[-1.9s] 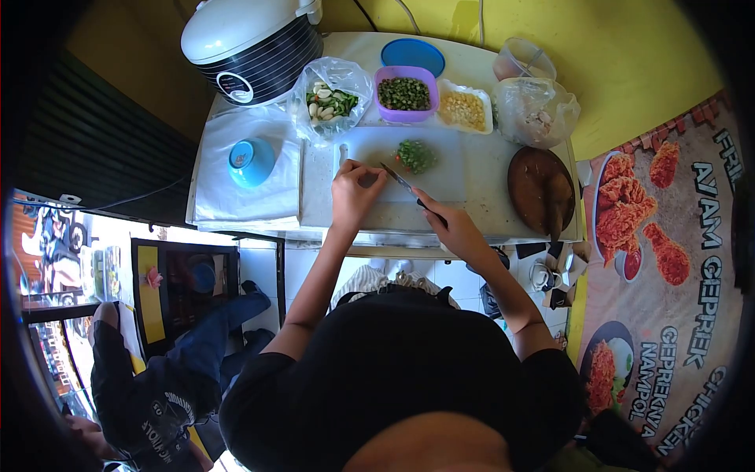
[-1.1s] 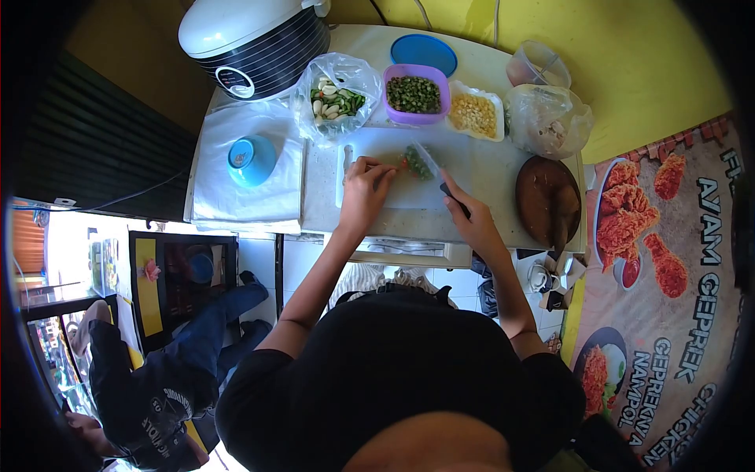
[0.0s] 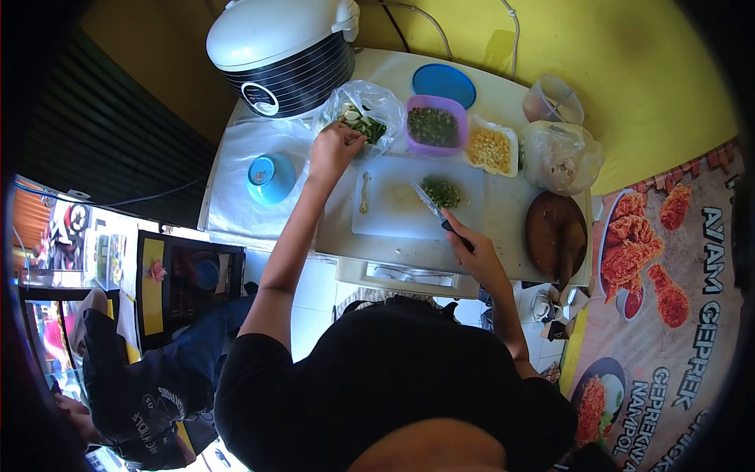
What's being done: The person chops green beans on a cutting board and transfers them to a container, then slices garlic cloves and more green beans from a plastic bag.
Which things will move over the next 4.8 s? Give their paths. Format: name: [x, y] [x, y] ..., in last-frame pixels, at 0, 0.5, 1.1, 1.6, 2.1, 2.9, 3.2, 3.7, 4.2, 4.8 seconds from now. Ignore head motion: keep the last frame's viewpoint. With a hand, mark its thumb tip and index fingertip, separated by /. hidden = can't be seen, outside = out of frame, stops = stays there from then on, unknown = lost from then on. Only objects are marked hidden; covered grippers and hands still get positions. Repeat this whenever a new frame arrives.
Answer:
small green bean: hidden hidden [398, 192] [410, 204] [409, 206] [410, 207] hidden hidden hidden hidden
left hand: [361, 139]/[356, 134] [364, 141]/[356, 138] [399, 197]/[395, 191] [410, 210]/[405, 205] [408, 211]/[404, 204] [408, 212]/[404, 207] [408, 212]/[404, 205] [397, 192]/[398, 184] [359, 129]/[357, 123] [374, 157]/[375, 149]
right hand: [447, 238]/[446, 211] [444, 243]/[437, 216] [449, 240]/[447, 210] [439, 248]/[440, 218] [440, 248]/[438, 218] [438, 254]/[432, 223] [450, 245]/[451, 216] [446, 246]/[445, 218] [453, 237]/[452, 207] [451, 237]/[448, 209]

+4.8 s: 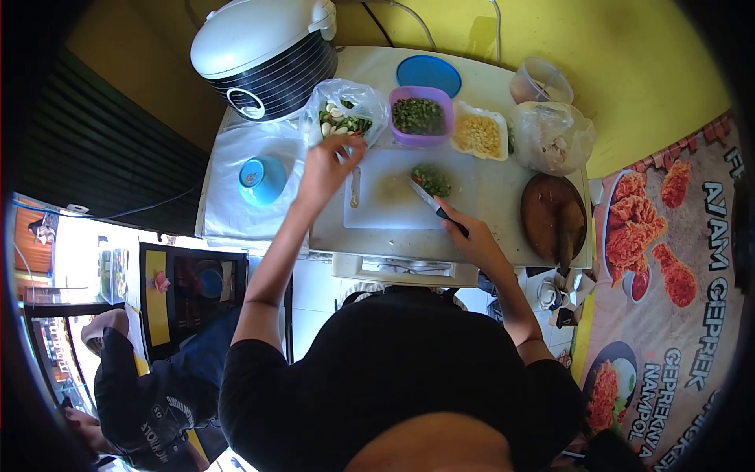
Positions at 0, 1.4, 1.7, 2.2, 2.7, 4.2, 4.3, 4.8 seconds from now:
black-handled kitchen knife: [435, 208] [420, 203] [422, 207] [423, 213] [415, 208] [425, 211] [427, 211] [421, 215]
small green bean: [357, 139] [403, 193] [404, 194] [403, 195] [402, 198] hidden hidden hidden
left hand: [360, 150]/[360, 143] [402, 201]/[398, 195] [401, 202]/[398, 194] [400, 202]/[397, 193] [398, 203]/[395, 196] [337, 129]/[336, 123] [342, 124]/[337, 119] [345, 124]/[333, 117]
right hand: [444, 225]/[439, 197] [435, 238]/[428, 208] [435, 233]/[429, 203] [434, 241]/[428, 210] [432, 241]/[424, 212] [437, 231]/[430, 202] [437, 229]/[430, 201] [434, 235]/[428, 205]

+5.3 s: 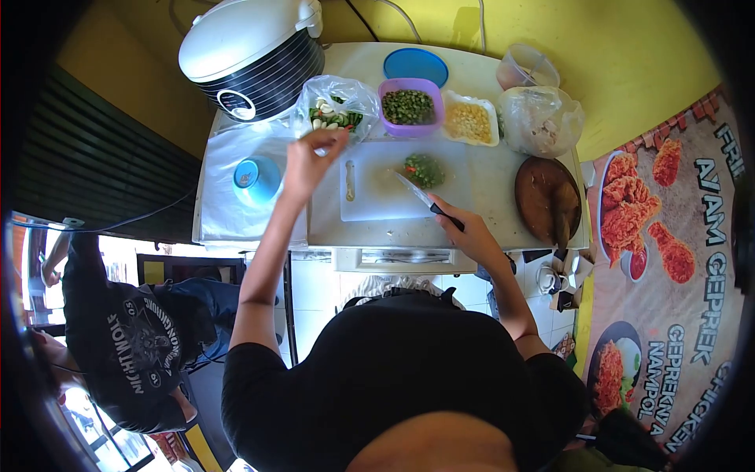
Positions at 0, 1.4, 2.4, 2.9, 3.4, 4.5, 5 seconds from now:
black-handled kitchen knife: [429, 203] [410, 193] [419, 202] [413, 197] [440, 206] [447, 199] [443, 196]
small green bean: [343, 133] [394, 183] [396, 183] [395, 184] hidden hidden hidden
left hand: [343, 142]/[344, 133] [395, 191]/[392, 186] [393, 190]/[390, 183] [391, 188]/[389, 182] [399, 185]/[398, 176] [429, 185]/[424, 158] [423, 180]/[427, 165]
right hand: [439, 222]/[430, 195] [426, 228]/[418, 197] [436, 229]/[426, 200] [429, 225]/[420, 196] [447, 230]/[444, 199] [451, 212]/[447, 186] [446, 210]/[441, 184]

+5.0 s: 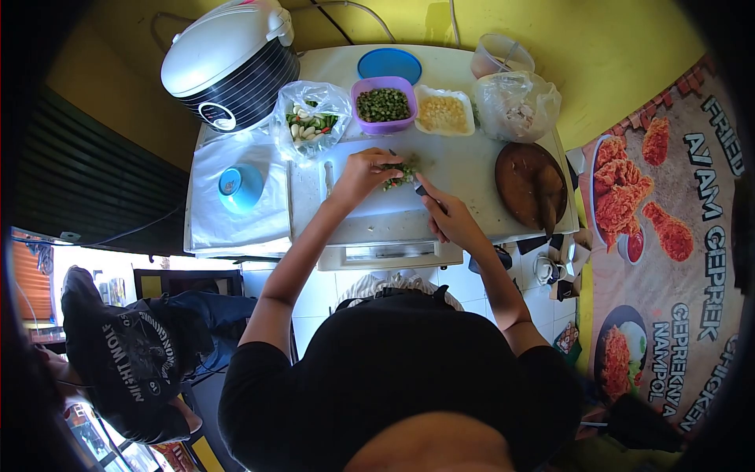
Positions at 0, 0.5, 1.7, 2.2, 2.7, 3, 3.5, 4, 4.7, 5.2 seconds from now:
black-handled kitchen knife: [420, 188] [412, 176] [428, 121] [454, 164] [438, 178] [428, 184] [417, 183] [414, 128] [446, 143] [449, 166]
pile of chopped green beans: [400, 175] [397, 172] [397, 172] [397, 172] [401, 167] [399, 170] [401, 171] [396, 109] [391, 172] [391, 172]
left hand: [399, 174]/[402, 159] [393, 168]/[393, 152] [390, 101]/[386, 82] [382, 106]/[385, 92] [405, 181]/[394, 140] [398, 193]/[397, 157] [397, 180]/[398, 164] [390, 122]/[389, 103] [381, 110]/[385, 99] [382, 118]/[385, 112]
right hand: [424, 201]/[417, 177] [420, 192]/[413, 168] [433, 138]/[431, 118] [458, 187]/[456, 165] [446, 197]/[443, 176] [436, 199]/[433, 180] [426, 201]/[422, 178] [422, 147]/[417, 127] [459, 164]/[451, 140] [454, 177]/[448, 157]

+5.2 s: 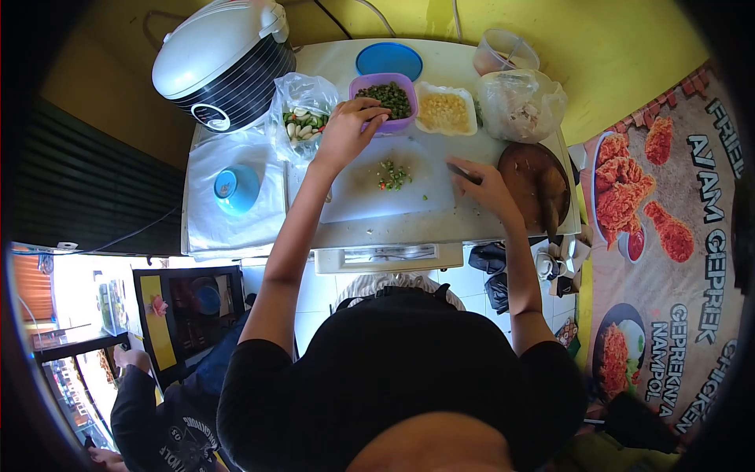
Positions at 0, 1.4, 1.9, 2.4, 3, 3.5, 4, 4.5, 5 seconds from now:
black-handled kitchen knife: [451, 168] [424, 155] [419, 177] [410, 185] [417, 108] [429, 135] [418, 187] [440, 173] [420, 189]
pile of chopped green beans: [393, 176] [393, 176] [391, 169] [397, 171] [391, 101] hidden hidden hidden hidden
left hand: [382, 118]/[385, 111] [369, 188]/[364, 162] [392, 181]/[387, 157] [395, 179]/[393, 164] [387, 104]/[385, 87] [376, 108]/[382, 93] [374, 124]/[378, 113] [376, 146]/[378, 124] [393, 177]/[390, 155]
right hand: [456, 179]/[450, 158] [445, 177]/[436, 161] [432, 195]/[429, 176] [419, 203]/[417, 183] [422, 124]/[419, 103] [444, 154]/[440, 130] [430, 207]/[422, 186] [446, 194]/[445, 172] [426, 209]/[426, 188]

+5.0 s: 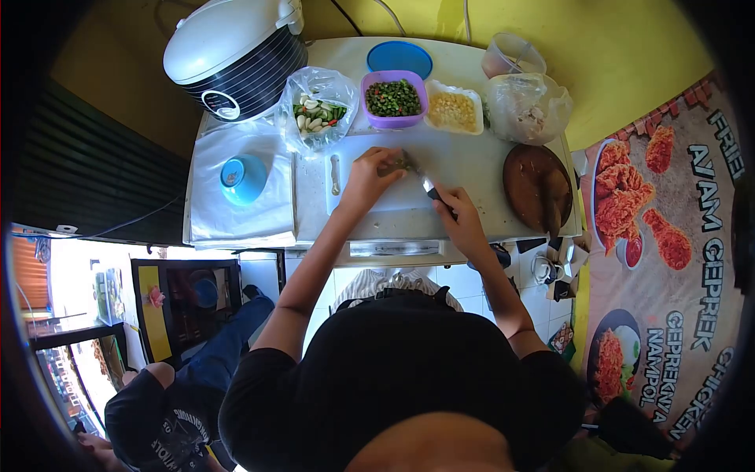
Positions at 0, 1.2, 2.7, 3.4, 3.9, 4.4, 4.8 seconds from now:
black-handled kitchen knife: [428, 185] [440, 128] [416, 186] [413, 179] [404, 162] [421, 160] [421, 157]
left hand: [402, 172]/[399, 150] [382, 114]/[385, 106] [365, 141]/[373, 120] [330, 146]/[344, 138] [332, 132]/[379, 128] [338, 146]/[335, 128] [325, 110]/[323, 104]
right hand: [434, 205]/[433, 184] [446, 146]/[442, 120] [431, 204]/[424, 181] [420, 193]/[414, 170] [407, 184]/[403, 159] [429, 182]/[427, 158] [429, 180]/[427, 155]

